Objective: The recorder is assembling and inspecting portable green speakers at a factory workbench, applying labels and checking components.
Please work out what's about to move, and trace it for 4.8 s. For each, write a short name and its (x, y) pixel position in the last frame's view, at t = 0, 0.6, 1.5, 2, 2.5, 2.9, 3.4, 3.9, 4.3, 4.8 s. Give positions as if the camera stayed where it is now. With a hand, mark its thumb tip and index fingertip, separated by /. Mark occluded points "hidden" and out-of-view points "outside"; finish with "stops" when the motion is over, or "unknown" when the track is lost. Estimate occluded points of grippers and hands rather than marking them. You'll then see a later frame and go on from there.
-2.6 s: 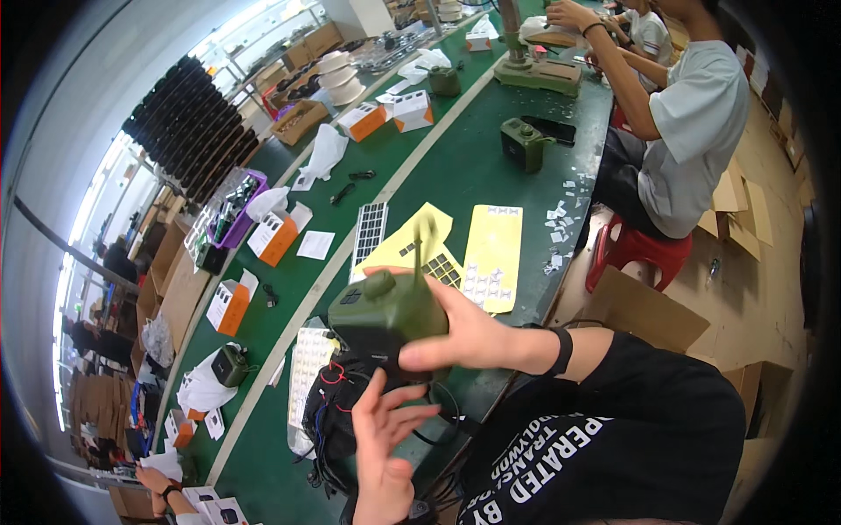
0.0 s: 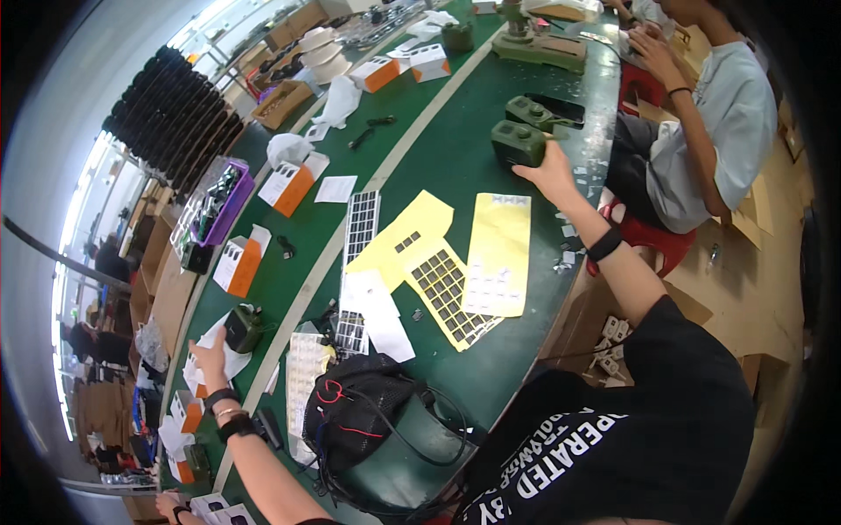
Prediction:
green portable speaker: (518, 143) (510, 173) stops
green portable speaker: (243, 327) (249, 326) (263, 316) (387, 457) (364, 434) (345, 454) (318, 468) (300, 472) (282, 458) (260, 475)
left hand: (218, 332)/(186, 341) (239, 315)/(228, 346) (209, 332)/(245, 301) (409, 502)/(302, 441) (290, 425)/(306, 381) (267, 421)/(310, 391) (261, 459)/(277, 416) (258, 472)/(256, 425) (271, 446)/(306, 423) (277, 461)/(320, 449)
right hand: (511, 169)/(530, 136) (551, 188)/(572, 149) (380, 381)/(353, 266) (442, 485)/(370, 397) (407, 398)/(360, 391) (412, 472)/(343, 335) (389, 498)/(323, 379) (370, 508)/(302, 397) (340, 494)/(305, 389) (318, 494)/(280, 403)

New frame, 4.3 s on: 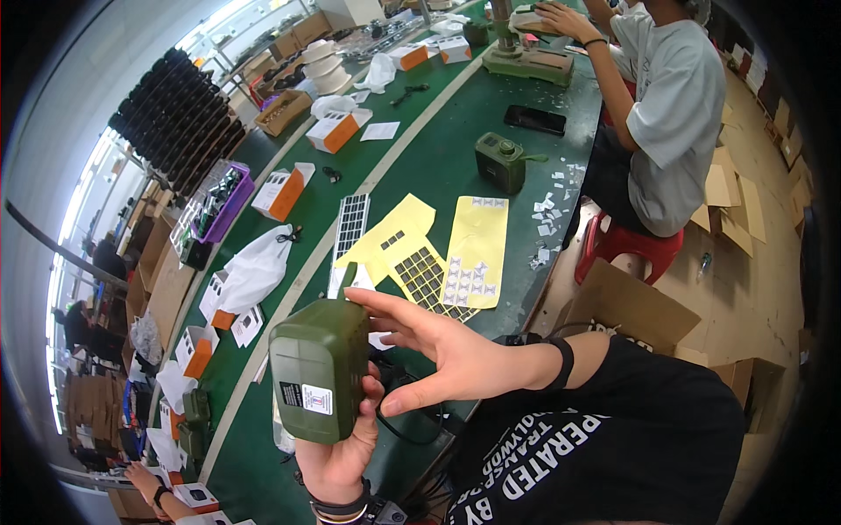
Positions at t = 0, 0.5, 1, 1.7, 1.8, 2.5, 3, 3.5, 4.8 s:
green portable speaker: (319, 369) (292, 388) (288, 393) (301, 199) (314, 192) (286, 217) stops
green portable speaker: (196, 404) (196, 404) (196, 404) (196, 404) (190, 385) (188, 386) (195, 456) (277, 503) (241, 490)
left hand: (296, 381)/(339, 350) (303, 396)/(357, 373) (289, 391)/(340, 371) (188, 374)/(170, 381) (199, 386)/(176, 395) (223, 386)/(192, 386) (256, 440)/(200, 454) (319, 524)/(236, 462) (236, 442)/(268, 432)
right hand: (387, 413)/(350, 293) (360, 416)/(323, 303) (350, 394)/(316, 310) (311, 216)/(318, 187) (321, 211)/(329, 179) (369, 293)/(345, 247) (273, 396)/(275, 418) (328, 486)/(275, 432) (285, 484)/(278, 406)

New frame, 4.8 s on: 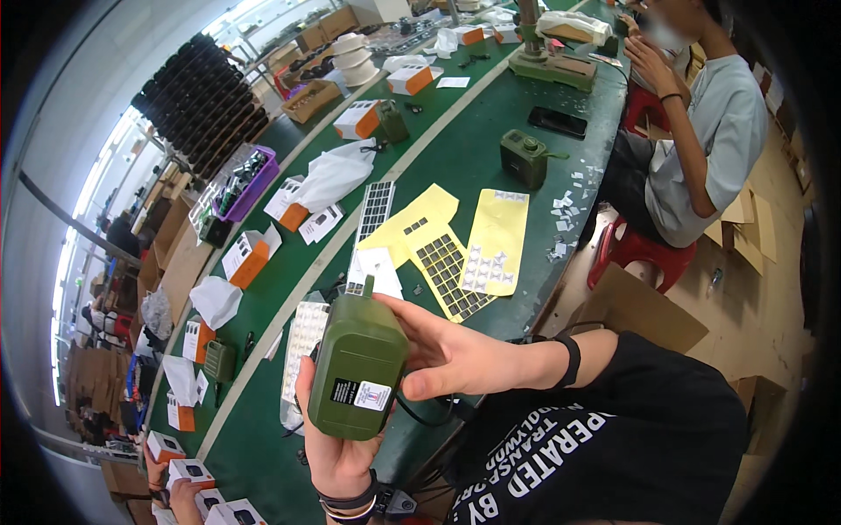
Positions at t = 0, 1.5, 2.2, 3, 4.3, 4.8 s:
green portable speaker: (357, 366) (495, 187) (489, 167) (494, 161) stops
green portable speaker: (219, 361) (219, 361) (219, 361) (233, 331) (275, 440) (271, 453)
left hand: (296, 366)/(350, 342) (197, 427)/(184, 399) (188, 428)/(181, 409) (246, 341)/(216, 332) (335, 436)/(236, 440) (239, 467)/(275, 403)
right hand: (401, 383)/(370, 303) (492, 212)/(510, 177) (488, 188)/(512, 136) (523, 247)/(537, 204) (314, 472)/(283, 434) (316, 484)/(286, 382)

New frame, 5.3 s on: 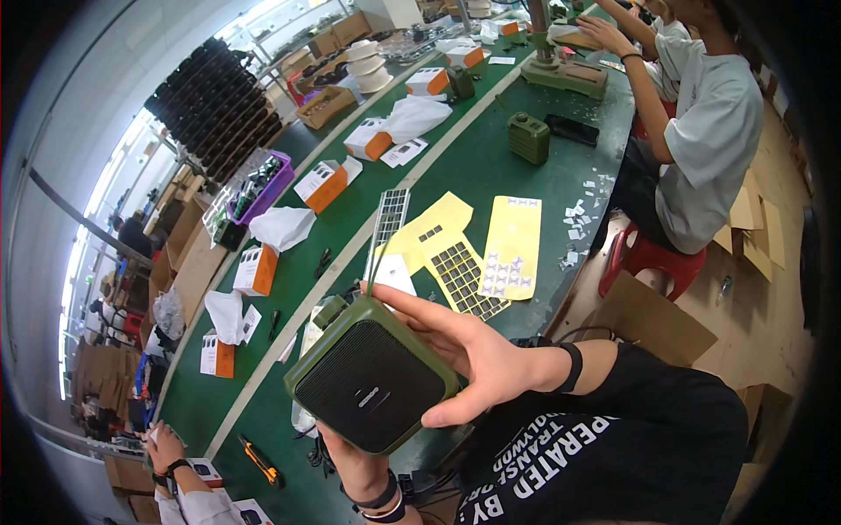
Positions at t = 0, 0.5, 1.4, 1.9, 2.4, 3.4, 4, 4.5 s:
green portable speaker: (371, 378) (358, 375) (347, 377) (323, 394) (306, 427) stops
left hand: (314, 423)/(325, 368) (296, 405)/(333, 361) (283, 404)/(337, 371) (282, 442)/(288, 395) (343, 480)/(253, 440) (329, 472)/(251, 436) (308, 473)/(254, 421) (303, 480)/(253, 423)
right hand: (429, 429)/(375, 293) (400, 432)/(364, 300) (379, 408)/(365, 303) (376, 416)/(374, 398) (333, 454)/(329, 452) (319, 450)/(319, 447) (315, 458)/(309, 448) (300, 452)/(298, 444)

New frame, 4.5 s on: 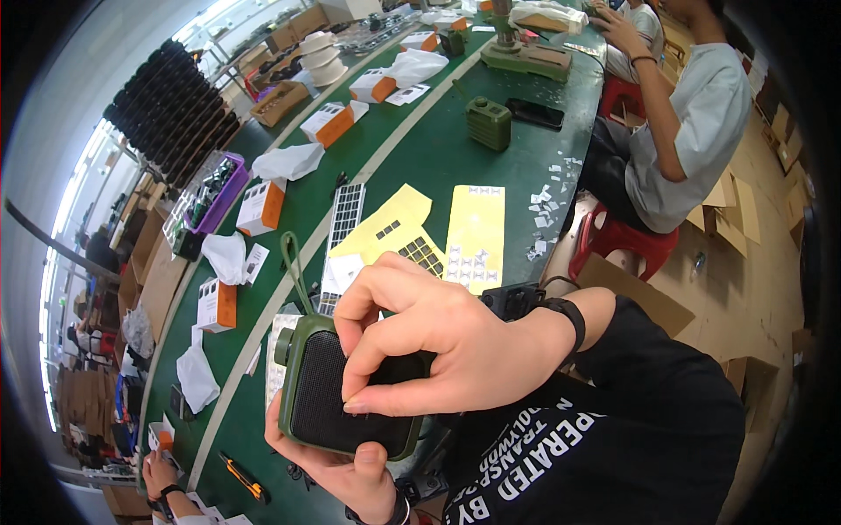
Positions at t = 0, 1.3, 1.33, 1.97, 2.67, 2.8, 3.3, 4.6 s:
green portable speaker: (347, 388) (321, 384) (315, 384) (309, 361) (284, 308) (308, 236) (294, 194) (300, 200)
green portable speaker: (183, 400) (183, 400) (183, 400) (183, 400) (183, 400) (183, 400) (183, 400) (274, 511)
left hand: (370, 444)/(274, 395) (277, 438)/(296, 381) (253, 432)/(310, 372) (288, 421)/(291, 367) (284, 439)/(259, 403) (166, 428)/(163, 388) (173, 445)/(168, 428) (266, 457)/(279, 472)
right hand: (362, 403)/(361, 389) (350, 308)/(310, 314) (352, 306)/(312, 311) (354, 405)/(327, 284) (321, 313)/(318, 274) (312, 244)/(326, 210) (314, 219)/(318, 184) (362, 475)/(326, 472)

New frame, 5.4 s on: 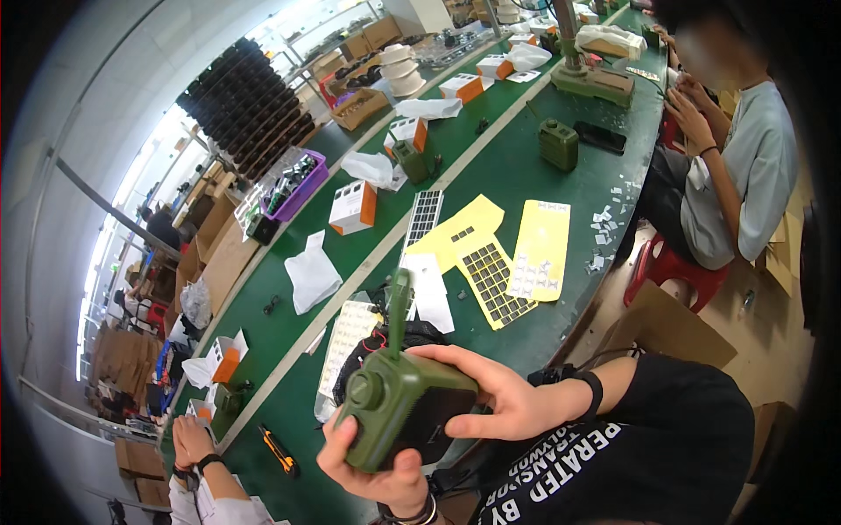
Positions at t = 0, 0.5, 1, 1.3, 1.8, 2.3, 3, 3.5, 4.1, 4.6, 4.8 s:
green portable speaker: (406, 409) (388, 393) (386, 379) (384, 374) (378, 391) (382, 282) (546, 147) (557, 146) stops
green portable speaker: (230, 398) (230, 398) (230, 398) (230, 398) (230, 398) (230, 398) (230, 398) (240, 374) (262, 315) (483, 464) (439, 424)
left hand: (409, 455)/(333, 421) (329, 409)/(340, 375) (354, 396)/(388, 358) (356, 385)/(391, 352) (353, 428)/(363, 376) (369, 425)/(344, 389) (287, 494)/(282, 473) (232, 346)/(211, 365) (274, 350)/(246, 322) outside/(468, 446) (412, 504)/(315, 428)
right hand: (449, 429)/(418, 347) (441, 423)/(403, 339) (418, 428)/(406, 313) (409, 417)/(410, 312) (418, 426)/(388, 318) (399, 288)/(395, 244) (550, 173)/(559, 131) (563, 261)/(562, 218) (540, 245)/(528, 218) (497, 457)/(449, 457) (496, 443)/(437, 380)

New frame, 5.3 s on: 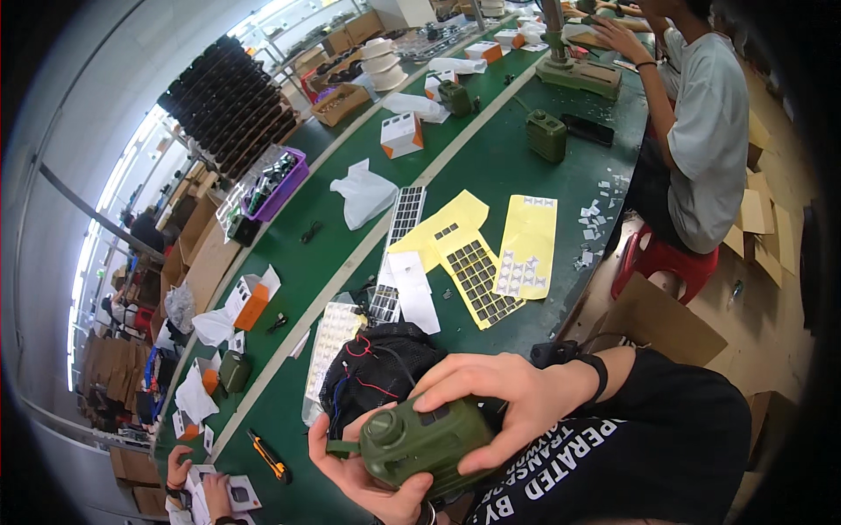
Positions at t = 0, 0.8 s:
green portable speaker: (424, 446) (470, 294)
left hand: (433, 478)/(312, 417) (435, 462)/(339, 400)
right hand: (467, 467)/(420, 407) (480, 296)/(473, 262)

